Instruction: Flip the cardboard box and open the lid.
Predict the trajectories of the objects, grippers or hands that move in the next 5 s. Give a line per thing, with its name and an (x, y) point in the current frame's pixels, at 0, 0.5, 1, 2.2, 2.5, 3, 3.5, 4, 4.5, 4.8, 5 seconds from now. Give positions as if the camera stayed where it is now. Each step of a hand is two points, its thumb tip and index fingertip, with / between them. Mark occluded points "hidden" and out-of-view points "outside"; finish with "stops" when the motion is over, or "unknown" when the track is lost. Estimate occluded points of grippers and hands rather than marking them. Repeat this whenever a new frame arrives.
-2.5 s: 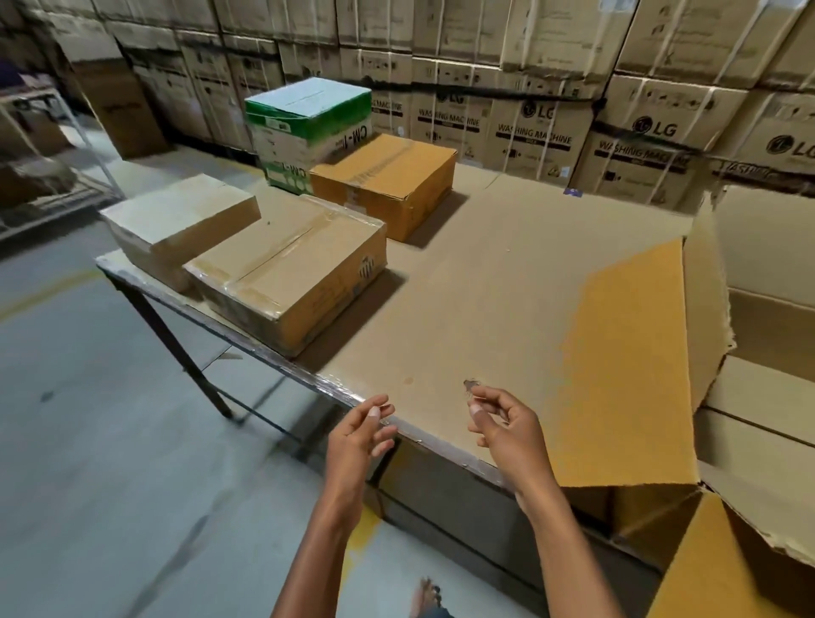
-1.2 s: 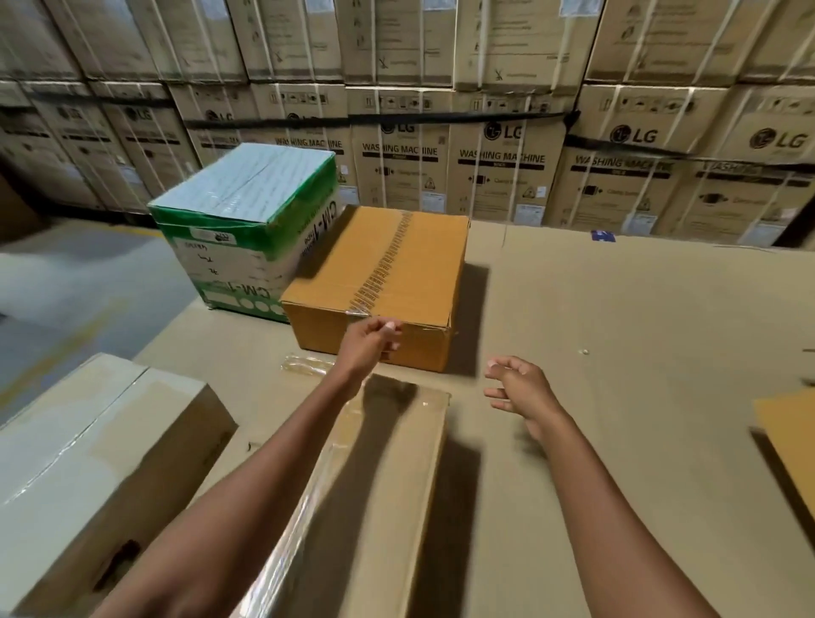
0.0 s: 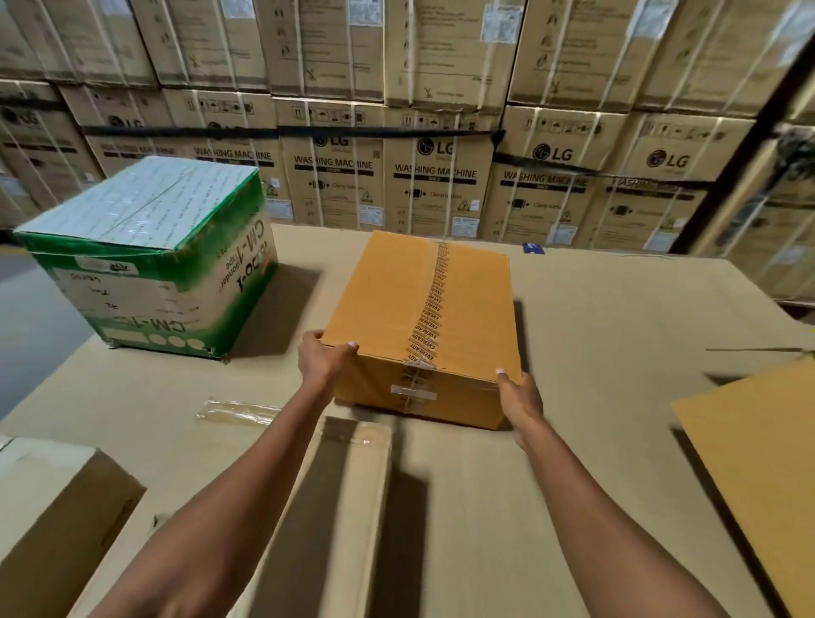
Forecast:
orange Eveready cardboard box: (427, 325) (489, 338) (572, 374) (599, 407) (585, 436) (580, 464) (592, 541) outside outside outside outside
left hand: (356, 344)/(327, 338) (451, 326)/(418, 294) (660, 417)/(651, 367) (665, 498)/(640, 433) (500, 427)/(482, 418) (487, 493)/(458, 467) outside/(461, 585) outside outside outside outside
right hand: (501, 368)/(512, 371) (568, 437)/(563, 436) (683, 431)/(679, 415) (777, 516)/(773, 483) (760, 559)/(746, 536) (756, 567)/(740, 553) outside outside outside outside outside

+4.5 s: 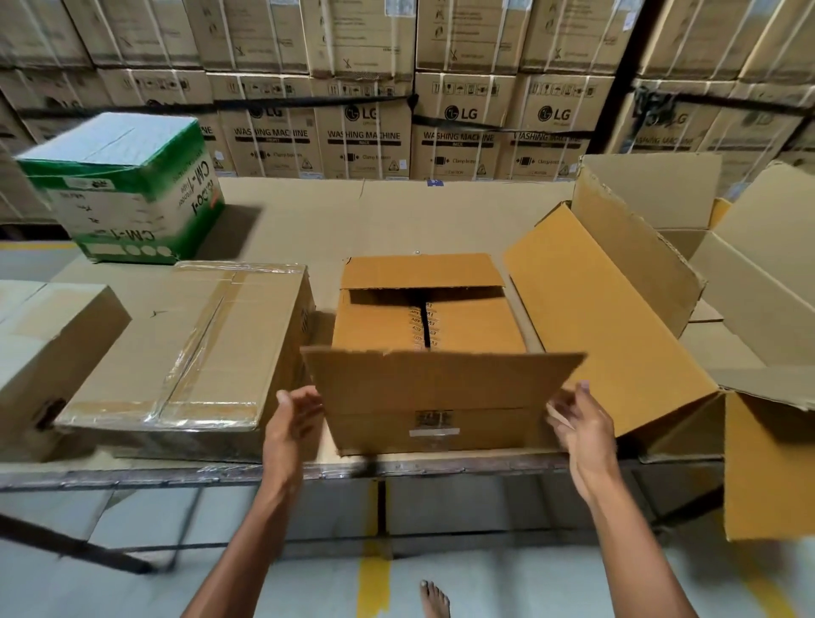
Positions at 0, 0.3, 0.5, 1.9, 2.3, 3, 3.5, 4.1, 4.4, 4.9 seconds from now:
orange Eveready cardboard box: (430, 354) (431, 377) (431, 373) hidden hidden (427, 341) (430, 340) (427, 339) (422, 342) (422, 343)
left hand: (282, 386)/(322, 390) (344, 433)/(346, 434) (351, 450)/(357, 438) unknown
right hand: (578, 376)/(557, 382) (526, 433)/(528, 412) (500, 451)/(510, 394) unknown

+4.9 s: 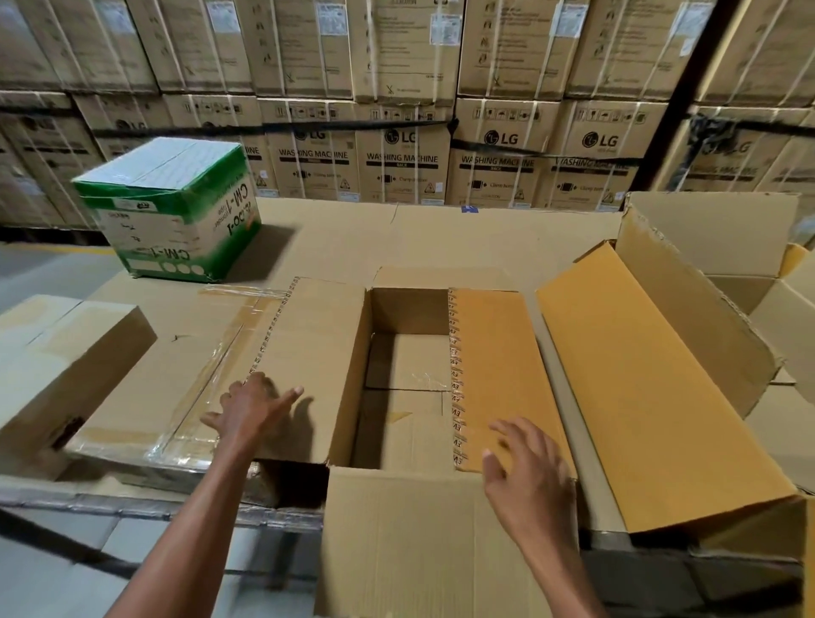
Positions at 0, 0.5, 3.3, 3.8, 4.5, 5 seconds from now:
orange Eveready cardboard box: (439, 395) (444, 391) (740, 152) outside (729, 284) (702, 330)
left hand: (304, 388)/(272, 395) (295, 369)/(261, 363) unknown
right hand: (484, 456)/(489, 426) (389, 430)/(409, 396) outside outside outside outside

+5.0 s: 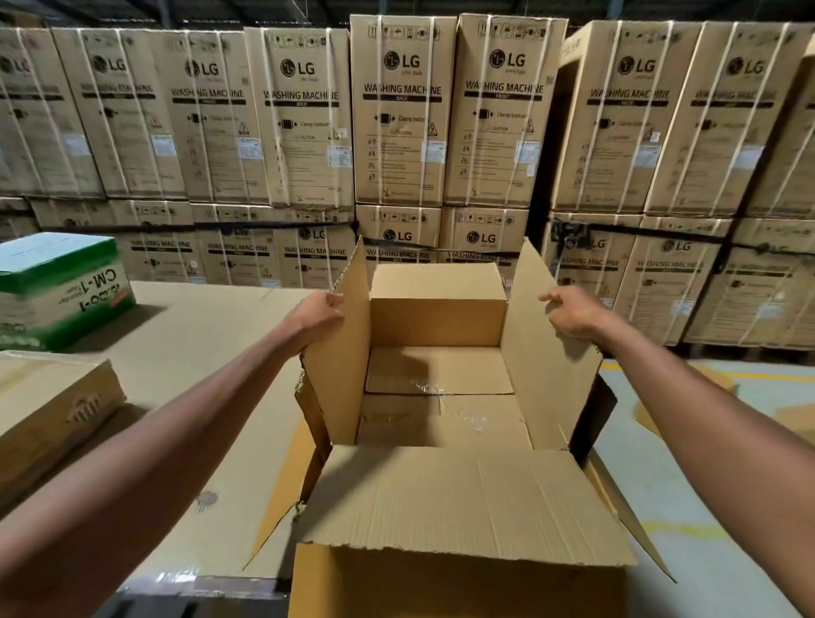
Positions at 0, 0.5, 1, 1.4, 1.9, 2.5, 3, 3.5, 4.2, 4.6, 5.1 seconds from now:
orange Eveready cardboard box: (441, 389) (440, 418) (440, 425) (438, 426) (440, 423) (440, 422) (429, 404) (429, 404) hidden hidden hidden
brown taped Flipkart cardboard box: (45, 414) (45, 414) (45, 414) (45, 414) (45, 414) (45, 414) (45, 414) (45, 414) (45, 414) (45, 414) outside
left hand: (328, 321)/(342, 291) (354, 369)/(359, 337) (353, 366)/(354, 336) (354, 365)/(362, 335) (327, 370)/(336, 354) (325, 369)/(330, 357) (224, 437)/(232, 423) outside outside outside outside
right hand: (561, 316)/(540, 297) (541, 364)/(527, 339) (530, 367)/(520, 341) (526, 367)/(519, 347) (562, 374)/(556, 367) (541, 374)/(547, 363) (398, 377)/(392, 373) (90, 504)/(75, 502) (13, 513)/(3, 508) (18, 472)/(13, 464) outside/(48, 412)

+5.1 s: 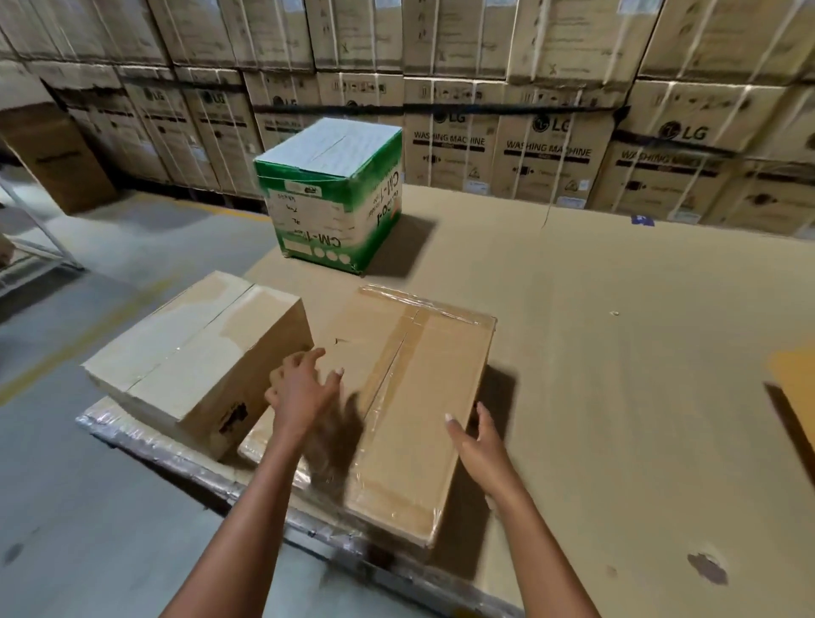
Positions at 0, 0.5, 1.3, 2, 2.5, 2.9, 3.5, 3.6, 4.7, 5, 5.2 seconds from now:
brown taped Flipkart cardboard box: (379, 405) (407, 399) (553, 369) (565, 371) (583, 340) (543, 416) (548, 426) (552, 428) (542, 434) stops
left hand: (338, 369)/(325, 354) (340, 379)/(328, 362) (434, 405)/(438, 397) (481, 267)/(480, 272) (474, 365)/(471, 318) (438, 464)/(439, 428) (448, 437)/(450, 405) (423, 410)/(461, 420) (587, 466)/(585, 448) (612, 467)/(592, 461) (639, 475)/(580, 414)
right hand: (448, 412)/(479, 397) (461, 410)/(484, 394) (638, 465)/(668, 418) (748, 313)/(715, 309) (704, 429)/(769, 377) (613, 541)/(675, 490) (659, 515)/(673, 488) (729, 519)/(690, 505) (542, 567)/(576, 502) (541, 554)/(580, 501) (544, 545)/(601, 493)

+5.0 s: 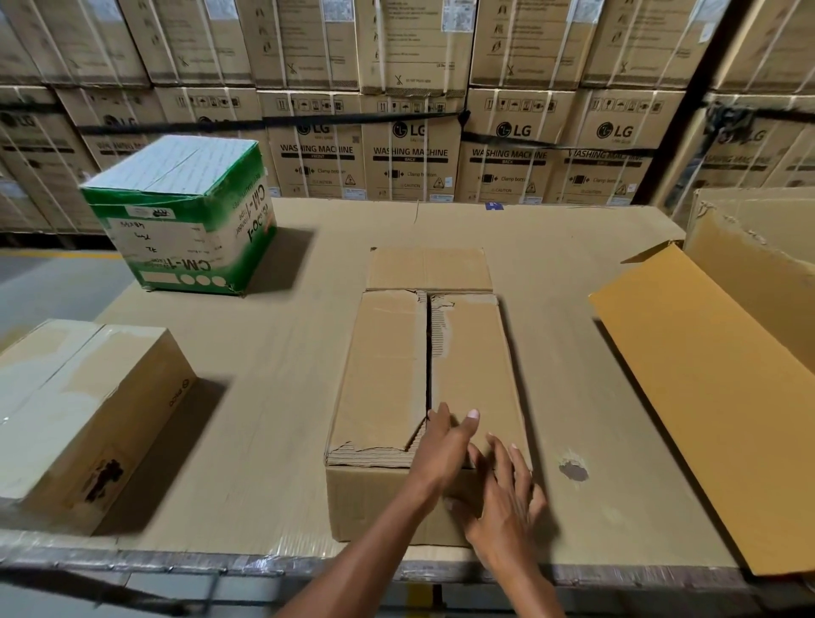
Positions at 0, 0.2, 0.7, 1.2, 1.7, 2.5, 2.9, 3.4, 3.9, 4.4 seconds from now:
left hand: (477, 408)/(467, 409) (493, 406)/(448, 372) (342, 386)/(313, 367) (342, 434)/(329, 391) (343, 433)/(328, 391) (348, 433)/(330, 395) (405, 337)/(391, 304) (413, 300)/(409, 298) (412, 305)/(406, 294) (293, 365)/(283, 364)
right hand: (445, 504)/(468, 448) (444, 495)/(480, 435) (445, 502)/(467, 441) (440, 481)/(464, 426) (363, 410)/(413, 378) (506, 439)/(530, 386) (512, 439)/(532, 384) stops

